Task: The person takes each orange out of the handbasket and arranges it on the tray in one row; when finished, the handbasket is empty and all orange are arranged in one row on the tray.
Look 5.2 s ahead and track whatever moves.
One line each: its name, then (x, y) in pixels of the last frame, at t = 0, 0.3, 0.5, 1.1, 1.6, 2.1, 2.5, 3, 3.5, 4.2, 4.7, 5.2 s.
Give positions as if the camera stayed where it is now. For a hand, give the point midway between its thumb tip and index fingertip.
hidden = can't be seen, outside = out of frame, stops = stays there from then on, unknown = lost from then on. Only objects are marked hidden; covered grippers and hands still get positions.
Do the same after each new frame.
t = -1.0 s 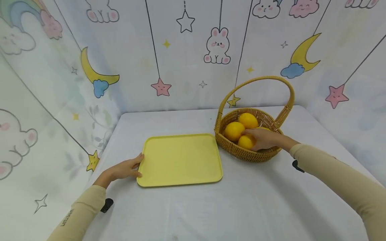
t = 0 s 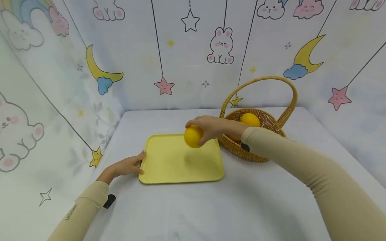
orange: (194, 137) (167, 143) (159, 145) (147, 151) (150, 150) stops
right hand: (192, 138) (166, 144) (157, 145) (145, 151) (152, 144) (201, 127) (251, 128) (264, 129) (265, 127) (262, 127) (259, 136) (259, 134)

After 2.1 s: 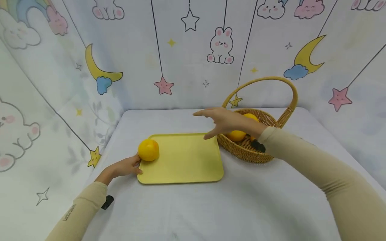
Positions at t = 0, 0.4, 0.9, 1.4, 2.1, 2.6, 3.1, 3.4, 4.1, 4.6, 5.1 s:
orange: (262, 138) (262, 138) (262, 138) (262, 138) (262, 138) (261, 138) (259, 138) (261, 136) (233, 132) (194, 139) (172, 147)
right hand: (200, 127) (250, 129) (263, 129) (265, 127) (262, 127) (259, 137) (259, 134) (262, 131) (235, 128) (195, 135) (173, 144)

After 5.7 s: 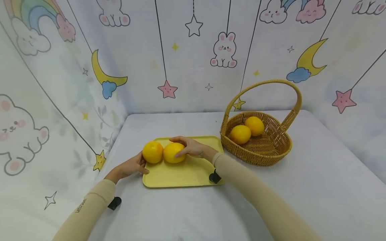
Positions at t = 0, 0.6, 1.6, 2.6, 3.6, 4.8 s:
orange: (240, 135) (240, 135) (240, 135) (240, 135) (238, 133) (246, 123)
right hand: (173, 148) (178, 141) (250, 119) (249, 115) (238, 130) (245, 121)

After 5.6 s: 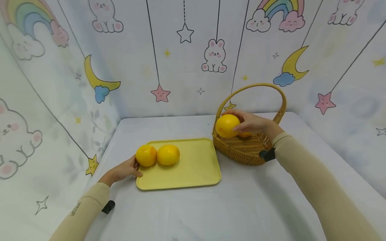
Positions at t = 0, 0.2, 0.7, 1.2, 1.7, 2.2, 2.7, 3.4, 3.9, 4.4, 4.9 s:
orange: (227, 126) (217, 132) (195, 146) (190, 152) stops
orange: (244, 132) (244, 132) (244, 132) (244, 132) (244, 132) (244, 132) (244, 132) (244, 132) (242, 127) (244, 122) (240, 126)
right hand: (227, 123) (217, 128) (194, 142) (187, 148) (191, 145) (228, 132) (254, 116) (250, 118) (243, 122) (246, 118) (242, 122)

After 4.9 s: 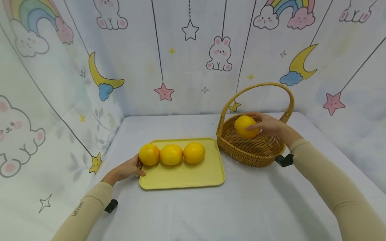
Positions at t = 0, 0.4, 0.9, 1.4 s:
orange: (247, 127) (229, 139) (214, 147) (214, 152)
right hand: (247, 122) (229, 135) (213, 143) (214, 147)

